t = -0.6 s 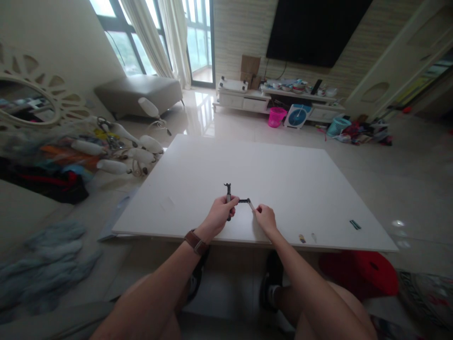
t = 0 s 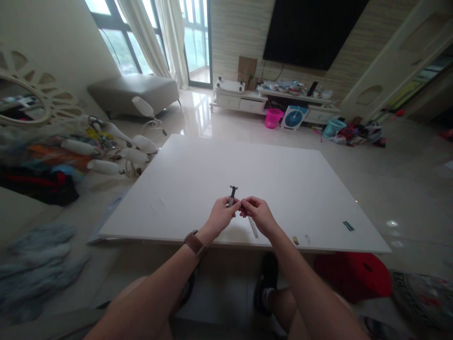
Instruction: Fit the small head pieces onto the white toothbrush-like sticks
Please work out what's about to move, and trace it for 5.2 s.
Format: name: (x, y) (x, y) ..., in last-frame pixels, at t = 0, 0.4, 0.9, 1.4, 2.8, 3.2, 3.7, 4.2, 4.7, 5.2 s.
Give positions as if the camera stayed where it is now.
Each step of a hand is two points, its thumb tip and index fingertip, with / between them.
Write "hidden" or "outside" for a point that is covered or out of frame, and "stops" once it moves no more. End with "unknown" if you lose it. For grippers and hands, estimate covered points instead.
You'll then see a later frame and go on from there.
black and silver razor handle: (231, 201) (235, 200) (243, 198) (247, 201) (248, 201) (248, 199) (249, 198) (248, 200) stops
green and black razor cartridge: (241, 204) (252, 198) (254, 194) (256, 196) (253, 194) (253, 194) (252, 193) (251, 197) stops
left hand: (244, 202)/(241, 207) (239, 195)/(242, 200) (248, 198)/(247, 205) (249, 200)/(250, 209) (253, 199)/(251, 210) (251, 198)/(250, 209) (252, 199)/(250, 210) (251, 199)/(249, 212) (250, 198)/(251, 211) (251, 202)/(249, 215)
right hand: (241, 201)/(241, 207) (253, 196)/(253, 198) (255, 194)/(256, 194) (255, 197)/(258, 197) (257, 199)/(260, 198) (259, 195)/(258, 195) (259, 197)/(261, 201) (256, 200)/(259, 202) (255, 200)/(257, 203) (255, 205)/(258, 207)

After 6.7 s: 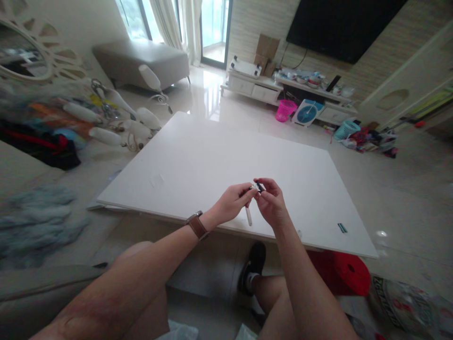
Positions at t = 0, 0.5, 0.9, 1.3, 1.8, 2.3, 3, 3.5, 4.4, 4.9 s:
black and silver razor handle: (252, 188) (251, 188) (251, 188) (250, 187) (246, 191) (245, 193) (246, 191) (245, 190) stops
green and black razor cartridge: (258, 185) (257, 184) (257, 185) (256, 183) (251, 183) stops
left hand: (258, 190)/(250, 202) (255, 187)/(249, 200) (256, 189)/(250, 201) (256, 186)/(250, 198) (249, 189)/(249, 188) (248, 192)/(248, 191) (248, 192)/(249, 191) (248, 192)/(249, 191) (247, 187)/(239, 188) (249, 191)/(241, 191)
right hand: (260, 193)/(262, 181) (257, 192)/(258, 181) (256, 193)/(257, 181) (256, 190)/(258, 181) (251, 185)/(253, 184) (250, 187)/(250, 187) (250, 188)/(251, 185) (249, 188)/(249, 187) (249, 192)/(247, 188) (248, 191)/(249, 185)

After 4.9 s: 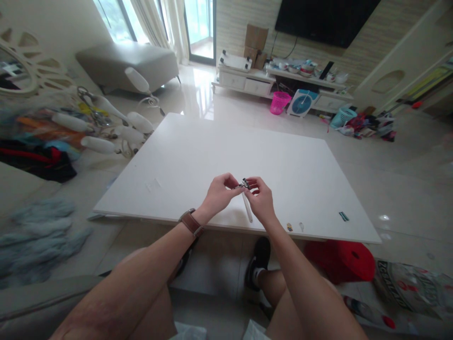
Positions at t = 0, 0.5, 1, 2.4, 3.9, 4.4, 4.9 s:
black and silver razor handle: (238, 186) (237, 184) (230, 194) (216, 191) (211, 210) stops
green and black razor cartridge: (246, 182) (247, 183) (244, 183) (248, 180) (236, 188) (233, 181) (228, 170)
white toothbrush: (247, 206) (247, 206) (247, 206) (247, 206) (247, 206) (246, 201) (247, 184)
left hand: (245, 188)/(237, 188) (247, 187)/(240, 187) (247, 185)/(241, 188) (214, 195)/(215, 198) (237, 185)/(234, 187) (231, 181)/(229, 179) (227, 172)/(223, 173)
right hand: (245, 188)/(245, 182) (247, 187)/(247, 182) (245, 186)/(244, 183) (251, 180)/(247, 184) (238, 190)/(236, 192) (242, 205)/(245, 201) (248, 187)/(245, 189)

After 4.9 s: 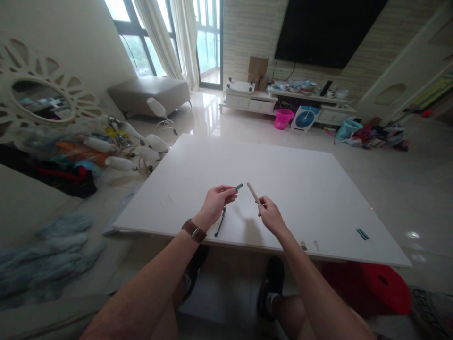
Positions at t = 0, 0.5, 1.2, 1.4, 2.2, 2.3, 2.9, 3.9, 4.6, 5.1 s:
green and black razor cartridge: (239, 187) (243, 192) (251, 198) (252, 201) (245, 195) (244, 194) (244, 193) (249, 200) (248, 198) (250, 202)
white toothbrush: (258, 200) (264, 200) (271, 198) (268, 200) (268, 199) (266, 201) (263, 207) (266, 206) (270, 204) (267, 207)
left hand: (238, 190)/(234, 191) (243, 194)/(240, 194) (251, 199)/(247, 199) (252, 201)/(249, 201) (247, 196)/(246, 195) (246, 195)/(245, 194) (246, 194)/(243, 193) (251, 199)/(249, 199) (249, 198)/(248, 198) (252, 202)/(250, 201)
right hand: (258, 203)/(255, 205) (263, 198)/(261, 206) (263, 196)/(261, 200) (255, 202)/(254, 202) (263, 193)/(253, 199) (261, 195)/(252, 200) (255, 199)/(255, 211) (258, 196)/(260, 211) (262, 195)/(263, 210) (261, 200)/(266, 214)

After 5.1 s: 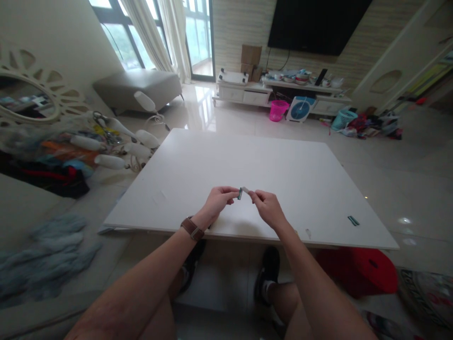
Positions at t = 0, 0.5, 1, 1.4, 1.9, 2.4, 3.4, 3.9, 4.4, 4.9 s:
white toothbrush: (254, 197) (259, 195) (253, 196) (261, 193) (252, 197) (262, 192) (260, 195) (258, 194) (254, 197) (261, 194)

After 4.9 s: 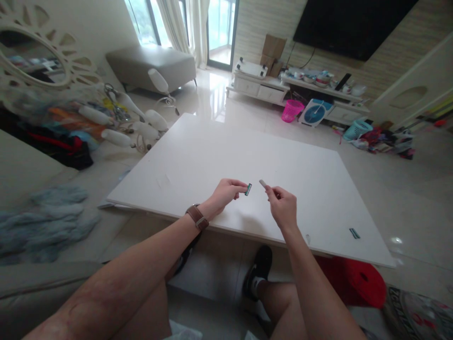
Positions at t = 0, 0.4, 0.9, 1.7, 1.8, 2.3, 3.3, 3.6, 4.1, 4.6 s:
white toothbrush: (270, 193) (262, 202) (261, 198) (257, 199) (255, 202) (270, 191) (270, 192) (270, 192) (263, 193) (267, 193)
right hand: (265, 187)/(264, 197) (257, 197)/(256, 206) (255, 195)/(255, 204) (251, 194)/(250, 204) (248, 199)/(248, 209) (264, 185)/(260, 194) stops

